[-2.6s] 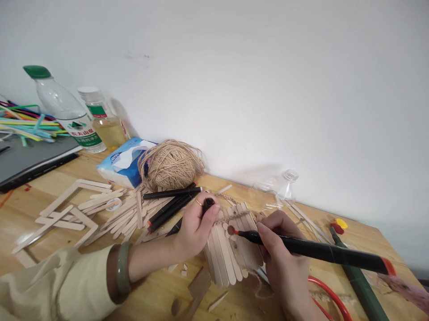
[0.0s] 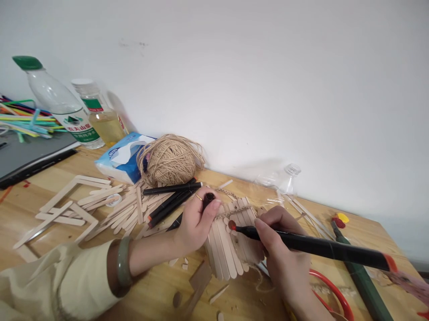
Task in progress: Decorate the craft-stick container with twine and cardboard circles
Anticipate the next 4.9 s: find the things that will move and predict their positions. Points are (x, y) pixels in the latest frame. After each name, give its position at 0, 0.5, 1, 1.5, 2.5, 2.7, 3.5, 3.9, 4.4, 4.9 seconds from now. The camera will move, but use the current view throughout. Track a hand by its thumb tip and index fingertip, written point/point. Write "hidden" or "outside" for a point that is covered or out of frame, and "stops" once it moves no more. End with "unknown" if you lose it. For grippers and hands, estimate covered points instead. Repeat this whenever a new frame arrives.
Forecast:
craft-stick container: (232, 239) (232, 239) (232, 239) (231, 238) (232, 238) (232, 238) (232, 238) (231, 238) (235, 236) (249, 220)
black marker with orange ends: (315, 246) (315, 246) (316, 246) (316, 247) (318, 245) (316, 244) (319, 246) (313, 246) (328, 243) outside
black marker cap: (209, 200) (209, 199) (209, 199) (209, 199) (209, 199) (209, 199) (209, 198) (209, 198) (209, 199) (232, 219)
left hand: (216, 199)/(219, 204) (216, 199)/(219, 206) (216, 199)/(219, 205) (216, 199)/(219, 205) (217, 199)/(219, 205) (216, 199)/(220, 205) (216, 199)/(219, 204) (216, 199)/(219, 205) (217, 202)/(221, 205) (243, 231)/(240, 219)
right hand: (256, 215)/(262, 237) (256, 217)/(264, 240) (257, 217)/(265, 239) (257, 219)/(263, 240) (260, 214)/(266, 234) (258, 213)/(265, 233) (260, 215)/(267, 234) (256, 215)/(261, 235) (276, 212)/(283, 232) (391, 280)/(412, 313)

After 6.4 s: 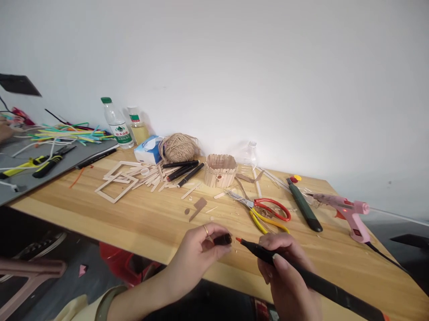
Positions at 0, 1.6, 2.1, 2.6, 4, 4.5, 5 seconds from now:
black marker with orange ends: (312, 280) hidden hidden (248, 252) (248, 181) (253, 184) (253, 184)
black marker cap: (223, 240) hidden hidden (216, 227) hidden hidden hidden
left hand: (231, 247)/(232, 240) (223, 300)/(218, 314) outside (189, 221)/(191, 227) (199, 195)/(204, 194) (211, 173)/(216, 168) (216, 154)/(216, 152)

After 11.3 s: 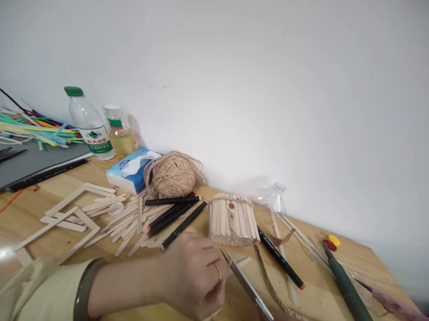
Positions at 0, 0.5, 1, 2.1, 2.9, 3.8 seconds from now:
short piece of twine: hidden (206, 304) (206, 304) (206, 304) (206, 304) outside
left hand: (220, 278)/(211, 288) (234, 209)/(231, 198) (225, 219)/(229, 211) (228, 219)/(235, 204) (191, 271)/(192, 268) outside

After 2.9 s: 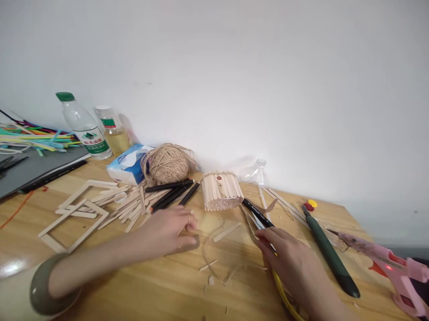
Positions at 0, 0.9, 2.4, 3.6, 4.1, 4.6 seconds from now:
red and yellow scissors: (269, 243) (269, 243) (269, 243) hidden hidden (276, 237)
short piece of twine: (205, 257) (220, 272) (226, 272) (209, 254) (211, 257) (212, 256)
wooden craft stick: (227, 232) (236, 223) (284, 257) (212, 222) hidden hidden
left hand: (191, 233)/(192, 231) (211, 268)/(212, 266) (241, 240)/(234, 237) (201, 232)/(203, 242) (227, 226)/(223, 226) (243, 205)/(238, 204)
right hand: (260, 238)/(256, 243) (253, 237)/(243, 235) (309, 271)/(297, 253) unknown

